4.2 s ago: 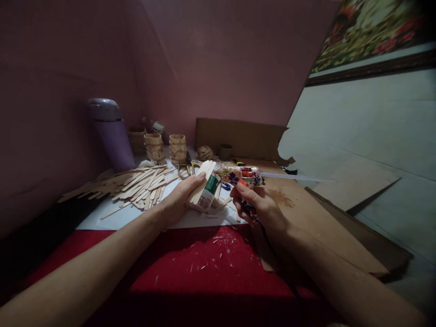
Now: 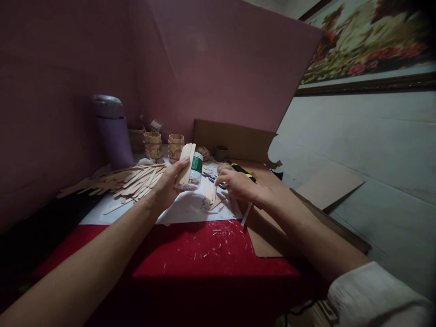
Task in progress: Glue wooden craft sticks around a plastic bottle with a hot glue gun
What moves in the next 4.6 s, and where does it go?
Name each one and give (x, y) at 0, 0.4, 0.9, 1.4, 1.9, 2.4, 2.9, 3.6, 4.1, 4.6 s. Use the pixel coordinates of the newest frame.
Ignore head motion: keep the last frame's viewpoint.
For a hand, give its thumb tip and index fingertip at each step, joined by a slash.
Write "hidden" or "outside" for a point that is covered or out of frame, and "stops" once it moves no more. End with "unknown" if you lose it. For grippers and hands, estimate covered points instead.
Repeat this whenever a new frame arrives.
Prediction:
cut plastic bottle with green label and glued sticks: (190, 167) (190, 167) (201, 177) (207, 184) (207, 185) (209, 186) (210, 187) (208, 184) (207, 183) (205, 179)
wooden craft stick: (214, 193) (215, 187) (218, 175) (216, 183) (214, 185) (215, 188) (216, 188) (213, 184) (213, 183) (210, 179)
left hand: (192, 160)/(195, 162) (190, 160)/(194, 162) (204, 169)/(213, 174) (211, 174)/(219, 178) (212, 175)/(218, 180) (216, 180)/(215, 177) (218, 185)/(216, 178) (217, 180)/(216, 174) (215, 179)/(215, 176) (210, 175)/(218, 177)
right hand: (226, 187)/(217, 189) (223, 174)/(221, 178) (221, 162)/(222, 155) (220, 165)/(223, 160) (218, 167)/(221, 161) (218, 168)/(220, 162) (217, 169)/(217, 163) (217, 169)/(215, 162) (215, 169)/(214, 159) (206, 206)/(204, 154)

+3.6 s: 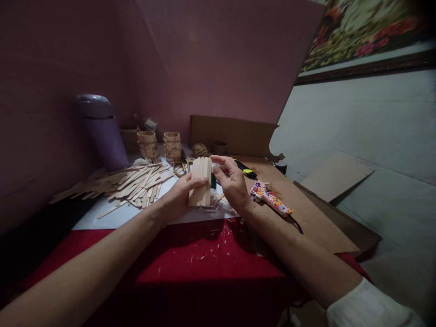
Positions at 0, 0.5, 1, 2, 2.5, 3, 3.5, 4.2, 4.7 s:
cut plastic bottle with green label and glued sticks: (203, 183) (202, 181) (200, 178) (198, 178) (199, 178) (200, 179) (197, 177) (183, 164) (167, 157)
left hand: (212, 178)/(212, 172) (210, 177)/(211, 174) (204, 173)/(214, 174) (206, 174)/(203, 169) (206, 171)/(209, 169) (207, 173)/(210, 168) (206, 170)/(204, 166) (192, 161)/(186, 157) (179, 155)/(161, 148)
right hand: (212, 166)/(209, 159) (210, 167)/(209, 156) (200, 206)/(198, 151) (212, 173)/(212, 148) (204, 177)/(211, 152) (203, 179)/(210, 153) (207, 175)/(212, 152) (210, 171)/(216, 151) (186, 199)/(179, 192)

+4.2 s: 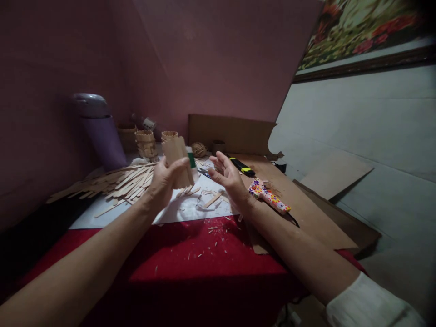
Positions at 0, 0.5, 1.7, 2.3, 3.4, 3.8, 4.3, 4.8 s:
cut plastic bottle with green label and glued sticks: (180, 163) (164, 156) (182, 176) (182, 177) (182, 177) (181, 176) (186, 175) (186, 175)
left hand: (189, 159)/(183, 156) (176, 153)/(158, 147) (189, 180)/(176, 157) (192, 183)/(184, 167) (191, 183)/(183, 167) (191, 182)/(184, 166) (194, 174)/(197, 166) (194, 172)/(199, 165)
right hand: (207, 169)/(214, 150) (184, 197)/(177, 191) (202, 172)/(192, 160) (199, 177)/(185, 158) (199, 178)/(184, 158) (199, 177)/(192, 155) (187, 207)/(190, 151) unknown

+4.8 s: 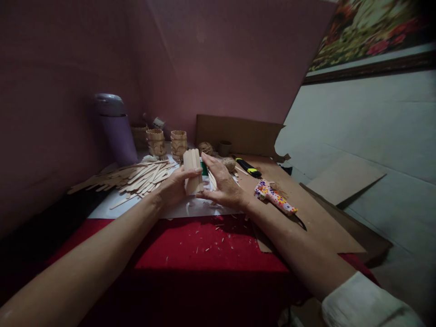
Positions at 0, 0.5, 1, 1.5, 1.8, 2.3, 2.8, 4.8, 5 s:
left hand: (203, 170)/(207, 163) (206, 173)/(206, 163) (205, 171)/(206, 166) (202, 168)/(204, 164) (202, 168)/(202, 161) (210, 176)/(209, 169) (215, 179)/(212, 167) (186, 151)/(187, 159) (195, 163)/(186, 153)

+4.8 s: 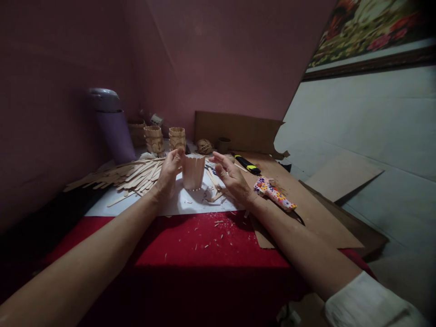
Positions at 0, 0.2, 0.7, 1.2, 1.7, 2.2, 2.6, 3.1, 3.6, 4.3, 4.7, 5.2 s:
cut plastic bottle with green label and glued sticks: (193, 173) (193, 172) (193, 171) (190, 172) (190, 171) (190, 172) (190, 170) (190, 170) (193, 169) (193, 169) (193, 171) (198, 163)
left hand: (184, 148)/(186, 156) (193, 159)/(185, 150) (195, 174)/(186, 146) (193, 174)/(189, 152) (195, 172)/(188, 151) (197, 163)/(183, 148) (191, 173)/(186, 149) (191, 175)/(188, 150) (194, 177)/(188, 150) (197, 180)/(198, 155) (200, 182)/(198, 159) (201, 179)/(206, 159)
right hand: (216, 165)/(210, 153) (216, 165)/(209, 155) (214, 166)/(207, 156) (215, 167)/(206, 157) (213, 168)/(205, 158) (214, 168)/(206, 158) (214, 169)/(206, 159) (211, 170)/(203, 161) (208, 173)/(202, 163) (209, 177)/(202, 162) (208, 181)/(201, 162) (195, 191)/(208, 151)

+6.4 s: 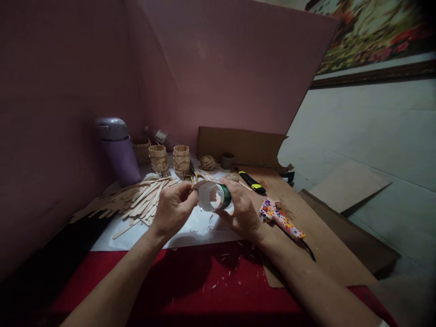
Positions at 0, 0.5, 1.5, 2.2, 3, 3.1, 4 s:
cut plastic bottle with green label and glued sticks: (213, 195) (210, 205) (211, 206) (216, 195) (190, 189) (188, 187) (167, 181)
left hand: (199, 192)/(199, 199) (200, 193)/(201, 196) (198, 196)/(201, 199) (188, 175)/(196, 175) (193, 179)/(196, 178) (188, 176)/(194, 176) (163, 169)/(165, 164)
right hand: (214, 208)/(221, 178) (211, 225)/(211, 188) (211, 230)/(208, 191) (218, 221)/(211, 191) (251, 168)/(247, 169) (247, 168)/(244, 171) (318, 170)/(312, 178)

